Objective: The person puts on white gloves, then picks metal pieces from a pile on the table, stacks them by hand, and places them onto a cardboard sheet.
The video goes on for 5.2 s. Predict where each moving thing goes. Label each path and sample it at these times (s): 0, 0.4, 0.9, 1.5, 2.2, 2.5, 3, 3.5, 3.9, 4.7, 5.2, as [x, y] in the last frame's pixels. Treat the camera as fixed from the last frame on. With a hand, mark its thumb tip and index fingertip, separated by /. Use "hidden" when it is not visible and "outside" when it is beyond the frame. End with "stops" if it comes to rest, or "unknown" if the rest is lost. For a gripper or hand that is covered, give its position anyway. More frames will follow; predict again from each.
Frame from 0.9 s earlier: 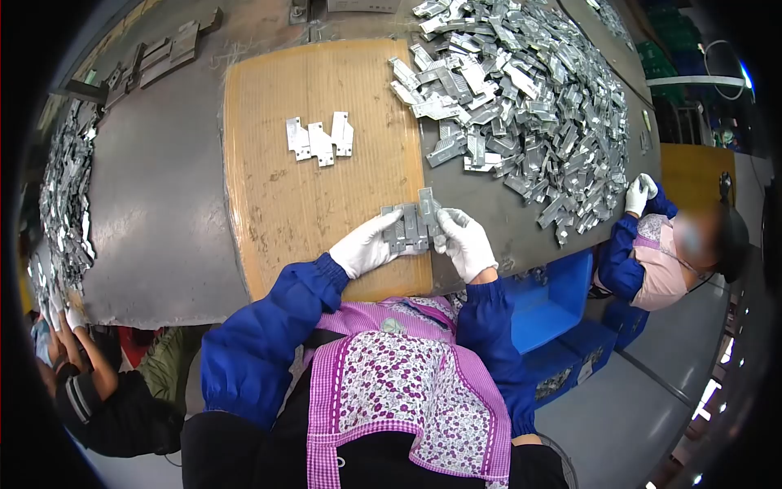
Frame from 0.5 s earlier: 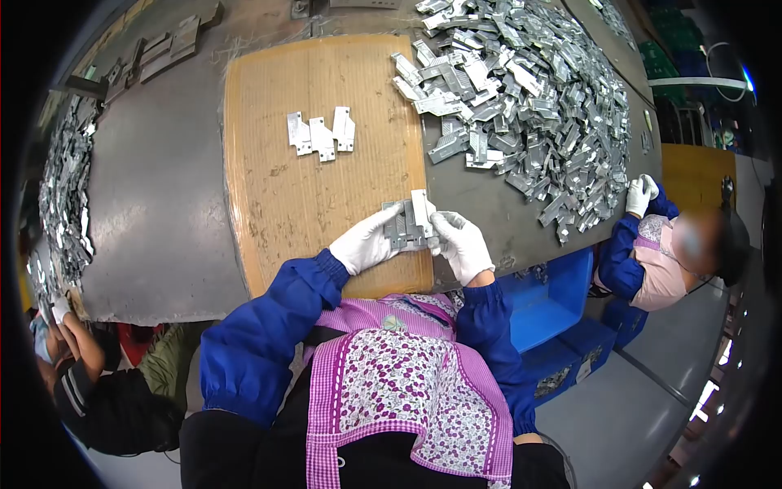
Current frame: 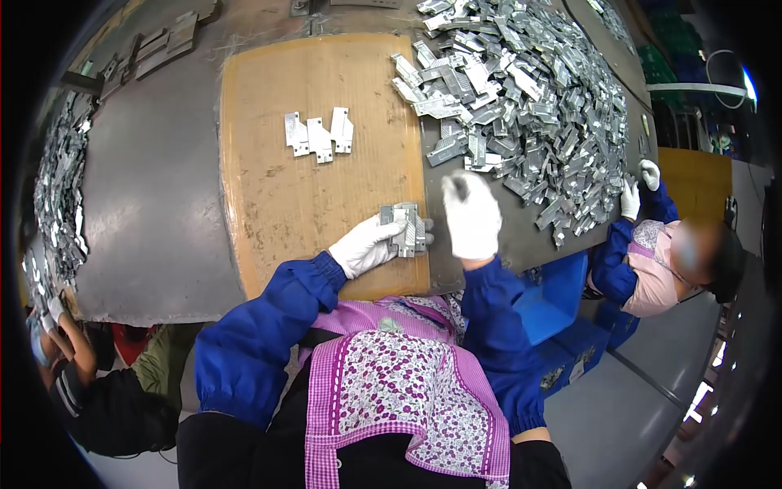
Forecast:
flat metal piece: [447, 150] [455, 164] [430, 215] hidden hidden hidden hidden hidden hidden hidden hidden
flat metal piece: [477, 147] [477, 147] [477, 147] [481, 149] [423, 188] [422, 192] [452, 190] [433, 218] [407, 242] hidden hidden
flat metal piece: [486, 163] [486, 163] [486, 163] [486, 163] [486, 163] [486, 163] [486, 163] [486, 163] [486, 163] [478, 172] [444, 217]
right hand: [448, 180]/[455, 175] [441, 174]/[452, 167] [438, 220]/[431, 225] [476, 155]/[497, 146] [435, 187]/[433, 161] [434, 201]/[434, 175] [461, 193]/[458, 192] [437, 227]/[433, 222] [415, 247]/[412, 235] [471, 171]/[469, 176] [451, 222]/[446, 216]

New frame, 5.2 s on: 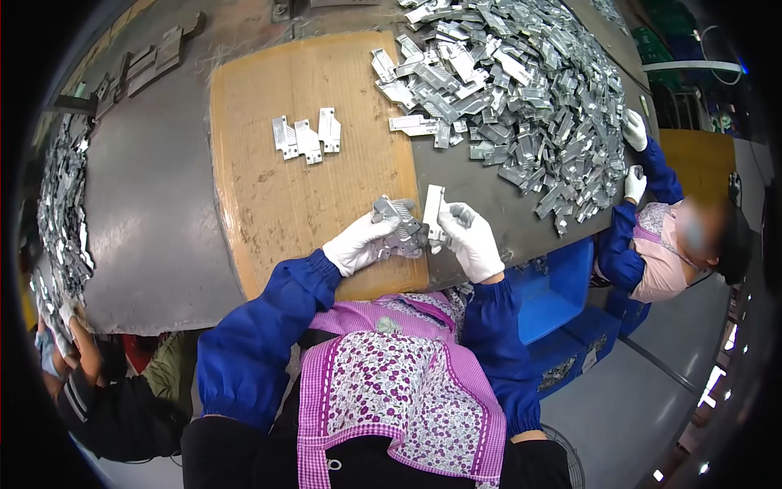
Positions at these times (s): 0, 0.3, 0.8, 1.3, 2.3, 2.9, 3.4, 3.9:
stack of metal pieces: [398, 227] [396, 227] [392, 243] [383, 247] [383, 247] [380, 239] [365, 206] [374, 235]
flat metal piece: [434, 210] [421, 213] [431, 218] [429, 221] [428, 222] [395, 214] hidden hidden
flat metal piece: [413, 125] [413, 125] [413, 125] [413, 125] [413, 125] [413, 125] [411, 124] [409, 152]
left hand: [394, 219]/[411, 204] [394, 220]/[414, 207] [400, 229]/[407, 232] [391, 237]/[395, 240] [391, 238]/[393, 239] [392, 230]/[398, 219] [362, 184]/[374, 182] [379, 225]/[388, 218]
right hand: [444, 215]/[438, 209] [434, 217]/[426, 212] [440, 218]/[433, 217] [437, 221]/[430, 222] [436, 226]/[429, 223] [408, 247]/[404, 236] [416, 142]/[421, 133] [409, 153]/[410, 154]

